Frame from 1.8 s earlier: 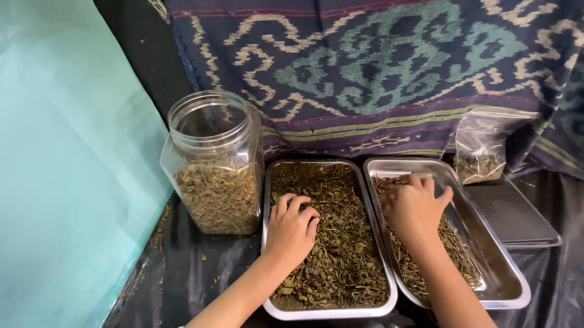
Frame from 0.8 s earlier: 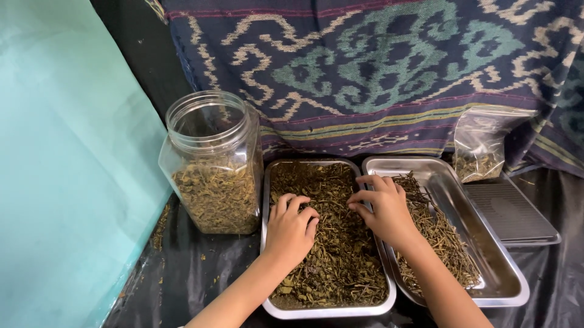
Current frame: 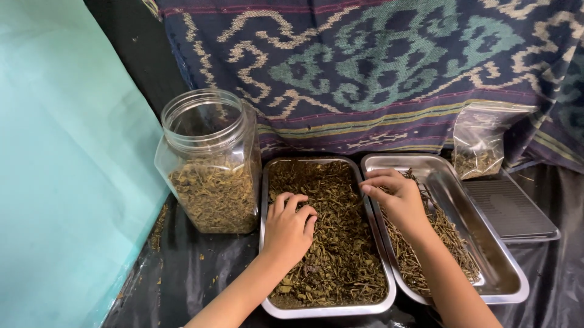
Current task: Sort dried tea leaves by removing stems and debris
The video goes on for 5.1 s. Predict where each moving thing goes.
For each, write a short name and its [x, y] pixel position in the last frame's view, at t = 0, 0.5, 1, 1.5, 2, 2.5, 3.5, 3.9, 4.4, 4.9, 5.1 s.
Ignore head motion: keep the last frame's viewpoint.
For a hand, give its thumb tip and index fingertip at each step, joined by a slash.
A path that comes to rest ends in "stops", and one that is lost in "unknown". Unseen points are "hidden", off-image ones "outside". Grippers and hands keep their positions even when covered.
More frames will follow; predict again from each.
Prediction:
left hand: [312, 217]/[312, 218] [312, 217]/[312, 216] [316, 217]/[310, 220] [310, 216]/[310, 216] [313, 219]/[310, 220] [314, 217]/[314, 214] [315, 217]/[318, 208] [325, 227]/[322, 222] [326, 229]/[323, 220] [326, 222]/[320, 222] [329, 221]/[323, 221]
right hand: [363, 188]/[361, 185] [368, 185]/[367, 184] [357, 210]/[354, 202] [353, 205]/[354, 207] [390, 202]/[395, 204] [348, 216]/[351, 213] [348, 219]/[350, 215] [348, 207]/[347, 206] [373, 201]/[387, 192] [337, 223]/[338, 221] [335, 222]/[335, 221]

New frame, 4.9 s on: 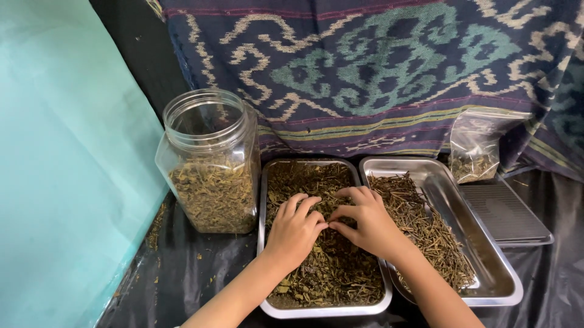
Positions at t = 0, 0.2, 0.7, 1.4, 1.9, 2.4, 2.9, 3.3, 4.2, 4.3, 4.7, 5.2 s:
left hand: [324, 223]/[318, 223] [328, 222]/[322, 222] [321, 216]/[320, 219] [313, 222]/[316, 209] [317, 222]/[315, 218] [314, 220]/[316, 216] [317, 216]/[314, 217] [316, 214]/[312, 217] [306, 226]/[313, 217] [309, 224]/[314, 218] [316, 219]/[318, 217] [317, 219]/[317, 218]
right hand: [335, 224]/[336, 222] [333, 223]/[333, 222] [339, 214]/[341, 213] [363, 211]/[364, 198] [345, 214]/[348, 214] [344, 202]/[345, 208] [344, 208]/[338, 196] [341, 220]/[345, 221] [397, 207]/[395, 205] [399, 214]/[400, 210] [356, 211]/[357, 204] [335, 227]/[332, 216]

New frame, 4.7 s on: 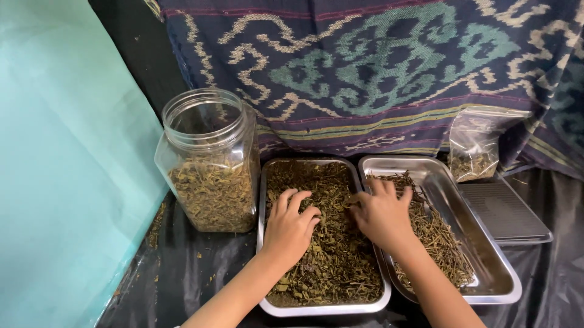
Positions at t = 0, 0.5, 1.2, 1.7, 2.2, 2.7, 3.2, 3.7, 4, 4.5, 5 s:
small olive-green tea leaf: hidden hidden hidden hidden [318, 202] [261, 141] [202, 117] hidden hidden hidden hidden
left hand: [315, 218]/[317, 216] [316, 218]/[316, 217] [317, 209]/[316, 209] [315, 207]/[314, 207] [313, 200]/[314, 198] [252, 138]/[247, 131] [191, 117]/[196, 112] [196, 120]/[200, 113] [246, 135]/[247, 133] [320, 233]/[314, 218] [316, 230]/[313, 227]
right hand: [355, 210]/[356, 203] [334, 226]/[331, 215] [330, 232]/[334, 227] [328, 236]/[328, 228] [333, 220]/[334, 217] [332, 234]/[333, 229] [329, 236]/[329, 232] [328, 234]/[331, 231] [327, 238]/[330, 235] [333, 221]/[333, 220] [334, 228]/[336, 224]

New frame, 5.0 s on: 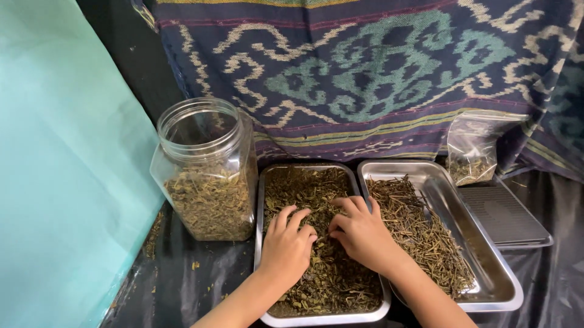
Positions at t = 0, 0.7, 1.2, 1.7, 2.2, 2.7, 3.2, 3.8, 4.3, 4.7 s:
left hand: [314, 237]/[311, 234] [314, 227]/[313, 225] [317, 227]/[318, 226] [317, 229]/[321, 223] [310, 226]/[311, 219] [324, 236]/[311, 224] [317, 234]/[310, 226] [320, 232]/[316, 224] [326, 235]/[322, 222] [317, 226]/[314, 224]
right hand: [332, 235]/[334, 230] [327, 228]/[329, 227] [320, 234]/[324, 232] [323, 233]/[325, 233] [401, 209]/[405, 206] [364, 224]/[381, 225] [328, 235]/[325, 213] [329, 232]/[328, 227] [330, 234]/[328, 228] [332, 226]/[331, 224]

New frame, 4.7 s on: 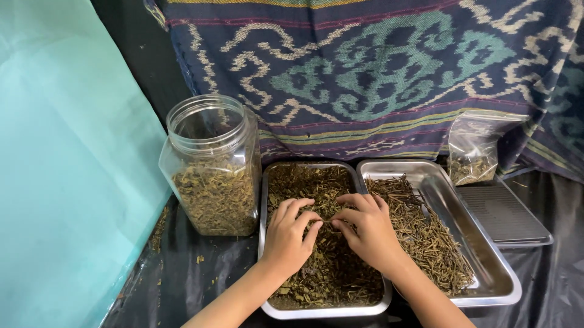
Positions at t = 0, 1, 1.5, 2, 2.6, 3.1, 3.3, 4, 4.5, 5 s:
left hand: [320, 222]/[317, 220] [326, 226]/[323, 222] [321, 220]/[318, 217] [327, 223]/[323, 220] [329, 205]/[325, 200] [327, 222]/[325, 223] [328, 227]/[321, 216] [295, 243]/[287, 234] [301, 230]/[295, 229] [318, 228]/[316, 221]
right hand: [335, 223]/[334, 221] [331, 227]/[330, 223] [340, 210]/[337, 204] [332, 223]/[332, 219] [338, 215]/[336, 199] [334, 224]/[335, 221] [347, 217]/[344, 209] [333, 239]/[334, 224] [329, 234]/[332, 226] [325, 230]/[327, 222]

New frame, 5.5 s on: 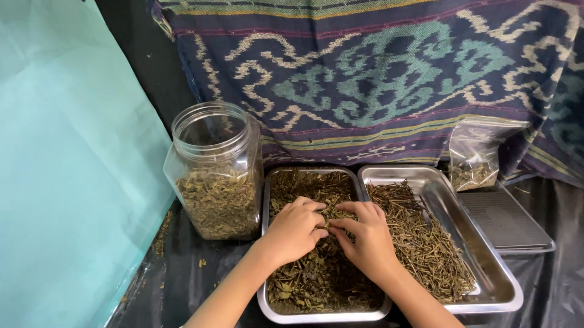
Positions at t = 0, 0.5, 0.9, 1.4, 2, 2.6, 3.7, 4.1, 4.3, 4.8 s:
long narrow green tea leaf: [327, 226] [323, 227] [316, 219] [315, 200] [245, 135] hidden hidden hidden hidden hidden
curled yellow-green tea leaf: hidden hidden hidden hidden hidden hidden hidden [329, 228] [301, 205] [208, 130]
left hand: [327, 234]/[324, 229] [321, 224]/[319, 226] [317, 217]/[316, 220] [310, 207]/[309, 203] [235, 143]/[233, 143] [205, 141]/[205, 132] [318, 256]/[303, 246] [328, 234]/[322, 232] [321, 210]/[311, 215] [195, 132]/[197, 128]
right hand: [332, 229]/[332, 222] [329, 235]/[328, 230] [333, 232]/[335, 230] [400, 215]/[403, 214] [362, 232]/[364, 224] [351, 235]/[354, 224] [333, 234]/[332, 230] [336, 226]/[334, 223] [336, 228]/[334, 221] [329, 236]/[330, 226]

